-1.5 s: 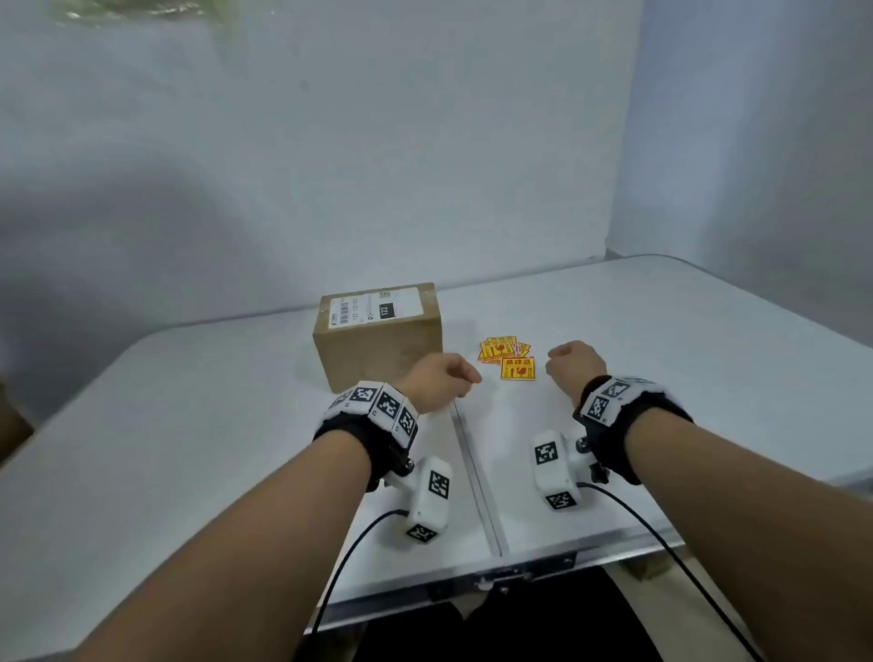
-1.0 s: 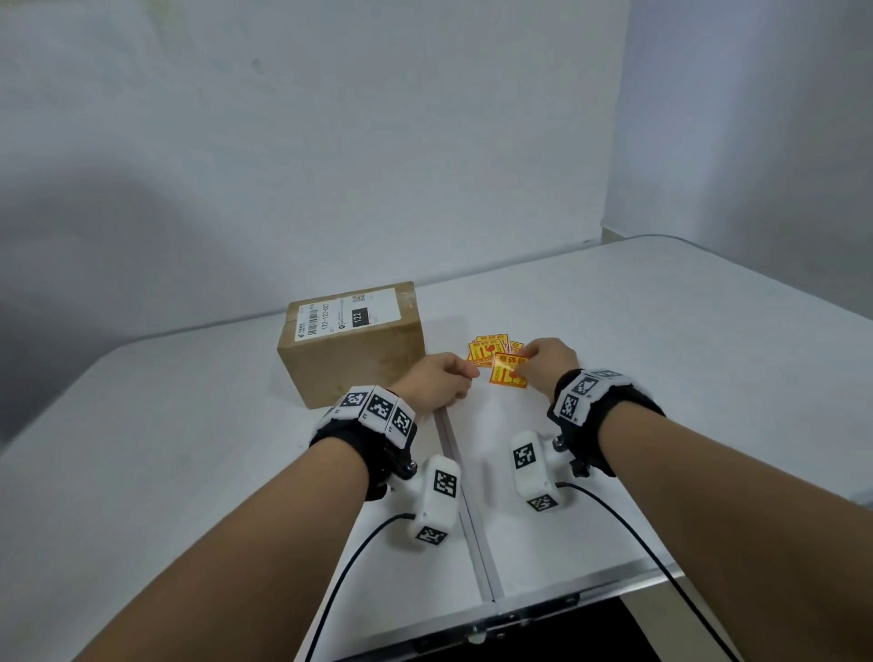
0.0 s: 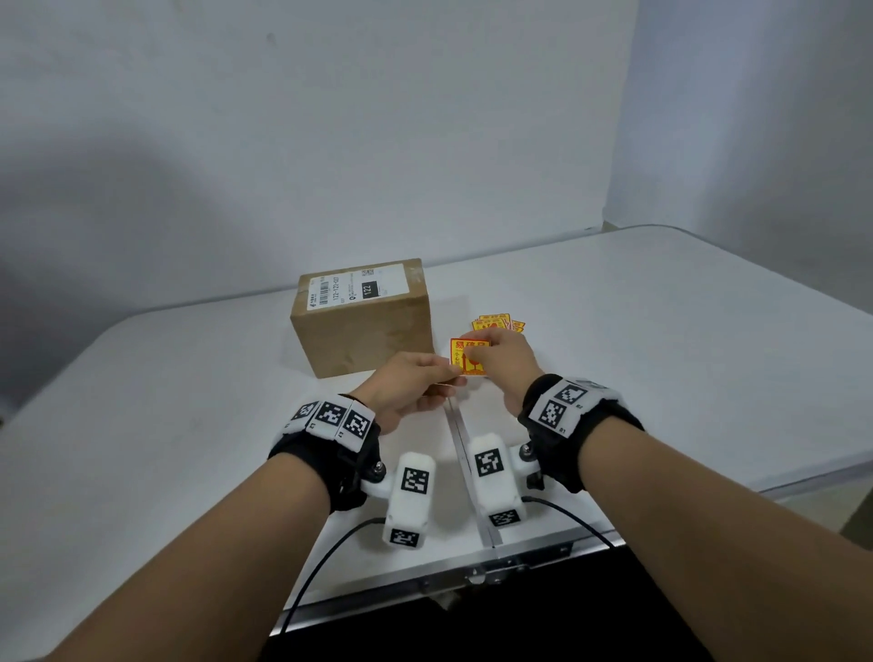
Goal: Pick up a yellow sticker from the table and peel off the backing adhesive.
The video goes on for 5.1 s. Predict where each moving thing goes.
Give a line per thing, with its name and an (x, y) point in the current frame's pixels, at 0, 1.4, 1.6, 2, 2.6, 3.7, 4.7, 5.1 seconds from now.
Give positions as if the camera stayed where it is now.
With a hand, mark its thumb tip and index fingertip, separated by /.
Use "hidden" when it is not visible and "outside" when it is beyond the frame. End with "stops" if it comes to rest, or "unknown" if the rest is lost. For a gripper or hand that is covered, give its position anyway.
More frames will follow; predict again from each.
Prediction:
yellow and red sticker: (469, 358) (443, 357) (446, 356) (458, 343) (459, 330) (464, 349) (466, 354) (464, 359)
left hand: (459, 368)/(463, 371) (430, 371)/(436, 374) (430, 370)/(437, 372) (440, 352)/(446, 356) (458, 328)/(461, 334) (460, 339)/(463, 346) (467, 344)/(468, 349) (453, 356)/(455, 354)
right hand: (467, 350)/(459, 337) (451, 347)/(438, 332) (451, 346)/(439, 332) (462, 341)/(458, 316) (469, 326)/(454, 327) (477, 340)/(468, 346) (473, 338)/(470, 348) (470, 347)/(465, 355)

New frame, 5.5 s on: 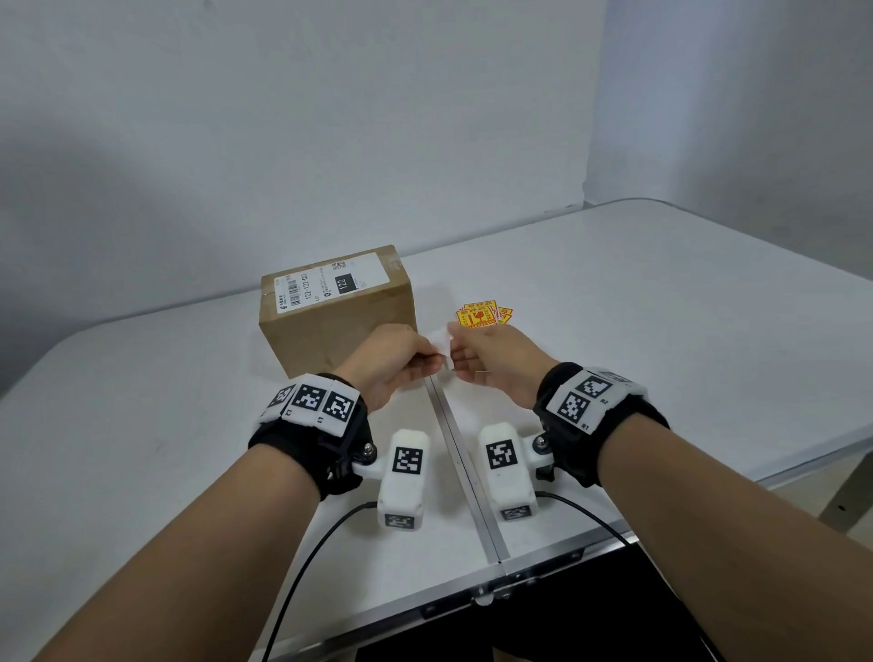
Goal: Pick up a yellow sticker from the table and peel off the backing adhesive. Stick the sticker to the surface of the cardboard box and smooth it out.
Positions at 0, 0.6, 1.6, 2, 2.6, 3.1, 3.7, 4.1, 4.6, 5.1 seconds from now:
yellow and red sticker: (445, 345) (444, 351) (445, 352) (444, 348) (446, 344) (455, 338) (461, 336) (524, 327) (526, 306) (486, 304)
white backing paper: hidden hidden hidden hidden hidden (437, 341) (440, 337) (414, 330) hidden hidden
left hand: (434, 350)/(436, 346) (431, 353)/(427, 350) (444, 361)/(444, 365) (443, 356)/(445, 361) (440, 341)/(441, 344) (427, 341)/(430, 342) (433, 329)/(424, 337) (410, 317)/(398, 328) (471, 324)/(474, 316) (481, 274)/(482, 307)
right hand: (450, 325)/(451, 347) (448, 346)/(452, 357) (451, 349)/(459, 352) (448, 318)/(446, 340) (448, 333)/(458, 344) (461, 329)/(466, 336) (468, 333)/(475, 333) (530, 319)/(531, 324) (531, 302)/(538, 301) (498, 305)/(498, 301)

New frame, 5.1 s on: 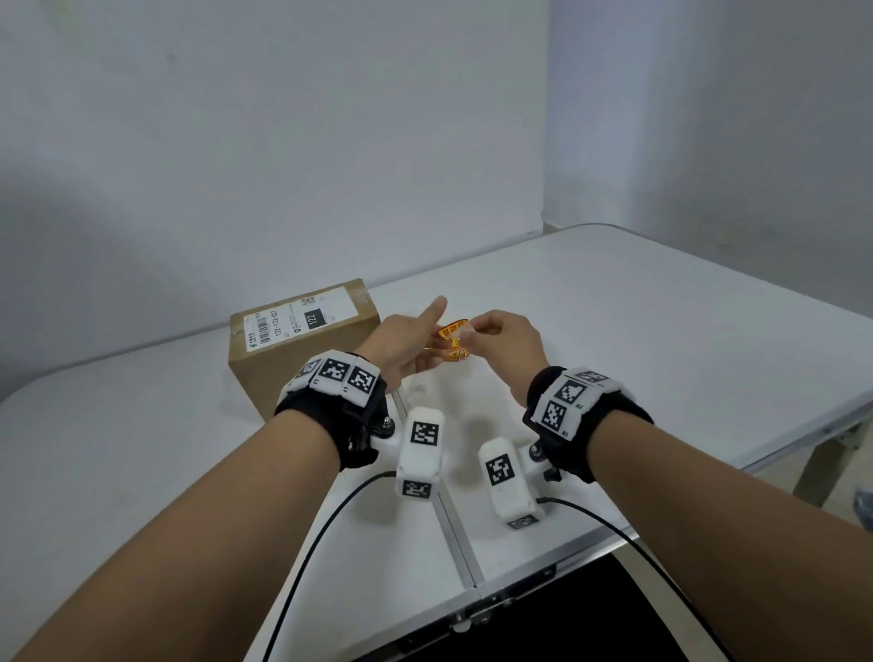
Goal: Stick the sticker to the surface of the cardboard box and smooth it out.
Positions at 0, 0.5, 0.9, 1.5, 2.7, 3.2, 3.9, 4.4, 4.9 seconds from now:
yellow and red sticker: (453, 332) (414, 335) (327, 346) (303, 350) (308, 353) (309, 355) (311, 353) stops
left hand: (446, 304)/(450, 335) (398, 336)/(402, 340) (316, 339)/(315, 344) (248, 334)/(274, 314) (282, 349)/(289, 328) (289, 349)/(291, 331) (288, 348)/(290, 332) (290, 347)/(293, 333) (322, 334)/(288, 330)
right hand: (465, 332)/(464, 328) (443, 319)/(436, 315) (342, 330)/(338, 327) (314, 337)/(314, 338) (322, 345)/(322, 343) (323, 345)/(326, 343) (326, 342)/(332, 333) (318, 339)/(319, 316) (326, 335)/(317, 319)

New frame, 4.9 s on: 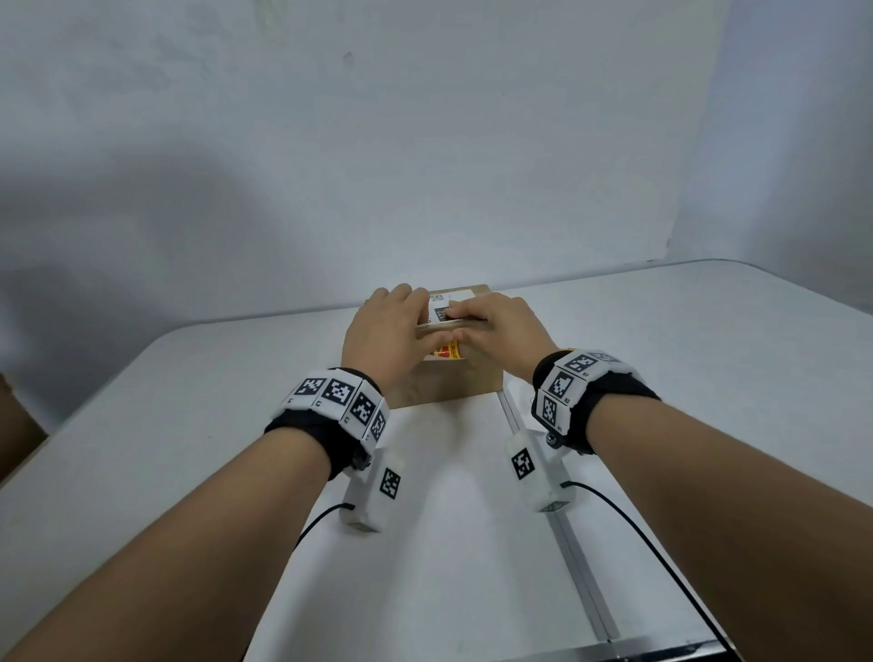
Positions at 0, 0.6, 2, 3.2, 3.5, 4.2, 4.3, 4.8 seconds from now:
yellow and red sticker: (445, 348) (439, 351) (440, 347) (437, 350) (437, 350) (429, 302) (426, 292) (421, 286)
brown cardboard box: (438, 347) (438, 347) (438, 347) (438, 347) (438, 347) (434, 324) stops
left hand: (453, 333)/(420, 324) (427, 345)/(417, 328) (450, 361)/(432, 312) (414, 333)/(425, 313) (413, 344)/(424, 320) (383, 292)/(381, 284) (391, 305)/(387, 288) (389, 327)/(404, 302)
right hand: (455, 335)/(446, 317) (455, 334)/(446, 314) (467, 353)/(450, 314) (462, 355)/(448, 310) (469, 355)/(448, 314) (497, 307)/(495, 293) (495, 306)/(492, 298) (477, 282)/(483, 288)

